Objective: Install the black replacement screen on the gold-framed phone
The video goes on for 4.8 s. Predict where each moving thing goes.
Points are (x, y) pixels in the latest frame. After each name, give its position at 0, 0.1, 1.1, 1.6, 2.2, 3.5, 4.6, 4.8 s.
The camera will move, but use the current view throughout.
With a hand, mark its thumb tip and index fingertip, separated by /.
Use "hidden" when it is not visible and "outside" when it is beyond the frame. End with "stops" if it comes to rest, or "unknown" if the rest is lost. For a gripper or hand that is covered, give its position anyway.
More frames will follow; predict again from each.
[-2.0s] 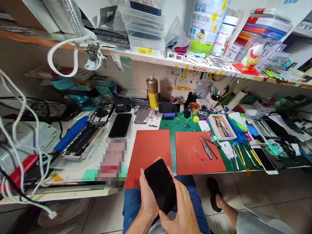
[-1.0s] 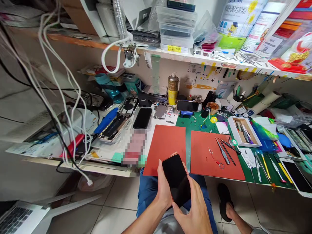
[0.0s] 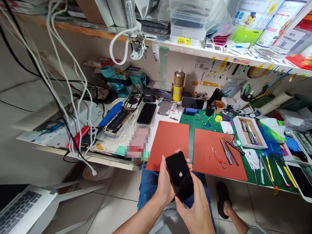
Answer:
left hand: (165, 154)/(179, 150) (165, 154)/(179, 150) (167, 160)/(181, 156) (166, 160)/(179, 155) (166, 159)/(178, 154) (165, 158)/(179, 152) (176, 161)/(180, 153) (177, 161)/(181, 154)
right hand: (183, 193)/(190, 173) (183, 194)/(190, 174) (183, 189)/(190, 175) (183, 189)/(190, 174) (185, 191)/(189, 168) (187, 194)/(191, 169) (185, 199)/(192, 180) (185, 199)/(192, 180)

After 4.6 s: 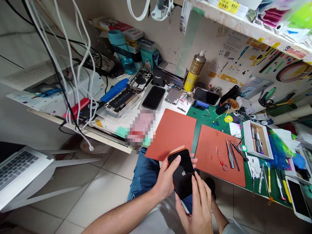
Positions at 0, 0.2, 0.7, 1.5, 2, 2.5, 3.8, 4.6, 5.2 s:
gold-framed phone with black screen: (183, 174) (184, 174) (184, 173) (183, 176) (182, 176) (184, 178) (182, 177) (178, 171) (178, 169)
left hand: (180, 155)/(184, 147) (181, 156)/(186, 149) (181, 153)/(187, 150) (186, 159)/(185, 150) (184, 158)/(187, 155) (185, 160)/(185, 152) (189, 164)/(182, 149) (182, 157)/(174, 142) (180, 155)/(178, 151)
right hand: (180, 194)/(193, 178) (181, 194)/(193, 178) (181, 195)/(193, 179) (179, 204)/(193, 185) (178, 207)/(196, 189) (180, 204)/(198, 187) (178, 205)/(194, 185) (193, 191)/(185, 186) (189, 196)/(186, 182)

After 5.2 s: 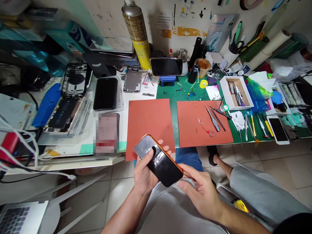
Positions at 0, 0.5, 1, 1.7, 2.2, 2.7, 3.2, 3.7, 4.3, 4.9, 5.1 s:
gold-framed phone with black screen: (159, 161) (159, 163) (160, 164) (163, 166) (163, 166) (172, 172) (179, 166) (182, 164) (181, 165) (180, 164) (179, 165)
left hand: (153, 148)/(156, 143) (153, 149)/(158, 145) (157, 155)/(158, 147) (159, 157)/(158, 147) (161, 156)/(158, 145) (176, 159)/(167, 138) (173, 170)/(188, 161) (180, 175)/(189, 160) (179, 179)/(188, 161) (178, 177)/(182, 155) (175, 174)/(182, 155)
right hand: (177, 181)/(173, 168) (179, 179)/(173, 172) (177, 169)/(169, 171) (176, 166)/(169, 173) (174, 166)/(169, 165) (181, 154)/(180, 147) (193, 144)/(189, 139) (186, 156)/(186, 155) (182, 166)/(178, 162) (184, 160)/(182, 158) (185, 159)/(184, 157)

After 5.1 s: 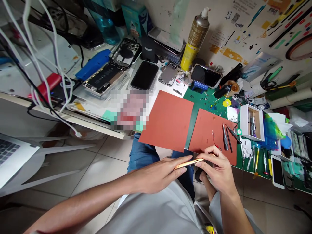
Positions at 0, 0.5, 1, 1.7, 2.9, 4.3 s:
gold-framed phone with black screen: (189, 164) (192, 159) (193, 148) (182, 119) (184, 120) (181, 123)
left hand: (186, 170)/(192, 156) (188, 157)/(187, 165) (193, 145)/(191, 144) (186, 110)/(184, 114) (182, 118)/(189, 121) (175, 119)/(183, 119)
right hand: (196, 161)/(195, 159) (200, 156)/(199, 157) (205, 149)/(199, 149) (192, 119)/(187, 116) (190, 120)/(185, 126) (191, 124)/(184, 120)

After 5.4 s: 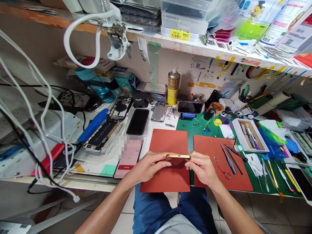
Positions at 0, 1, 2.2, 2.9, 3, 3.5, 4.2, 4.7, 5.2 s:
left hand: (171, 163)/(178, 156) (170, 165)/(175, 163) (179, 176)/(178, 167) (176, 155)/(173, 145) (175, 152)/(174, 147) (171, 152)/(175, 149) (169, 152)/(174, 150) (174, 153)/(176, 151) (171, 152)/(176, 151)
right hand: (185, 162)/(186, 172) (184, 166)/(185, 173) (188, 146)/(189, 156) (184, 154)/(183, 149) (185, 155)/(183, 148) (176, 152)/(178, 150) (181, 154)/(178, 150) (178, 155)/(179, 151) (182, 154)/(177, 152)

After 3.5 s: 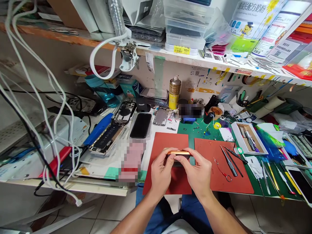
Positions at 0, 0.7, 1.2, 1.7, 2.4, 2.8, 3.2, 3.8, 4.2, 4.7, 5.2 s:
left hand: (173, 153)/(177, 151) (171, 154)/(176, 152) (177, 154)/(178, 152) (173, 153)/(178, 152) (170, 158)/(178, 151) (170, 157)/(178, 147) (169, 157)/(177, 147) (168, 160)/(175, 147) (170, 160)/(178, 149) (170, 162)/(178, 152) (169, 164)/(175, 153)
right hand: (178, 154)/(180, 151) (183, 155)/(180, 152) (181, 157)/(181, 153) (183, 156)/(179, 153) (186, 158)/(180, 153) (186, 156)/(180, 151) (185, 156)/(179, 151) (185, 158)/(180, 159) (185, 159)/(181, 163) (184, 163)/(186, 172) (182, 166)/(180, 168)

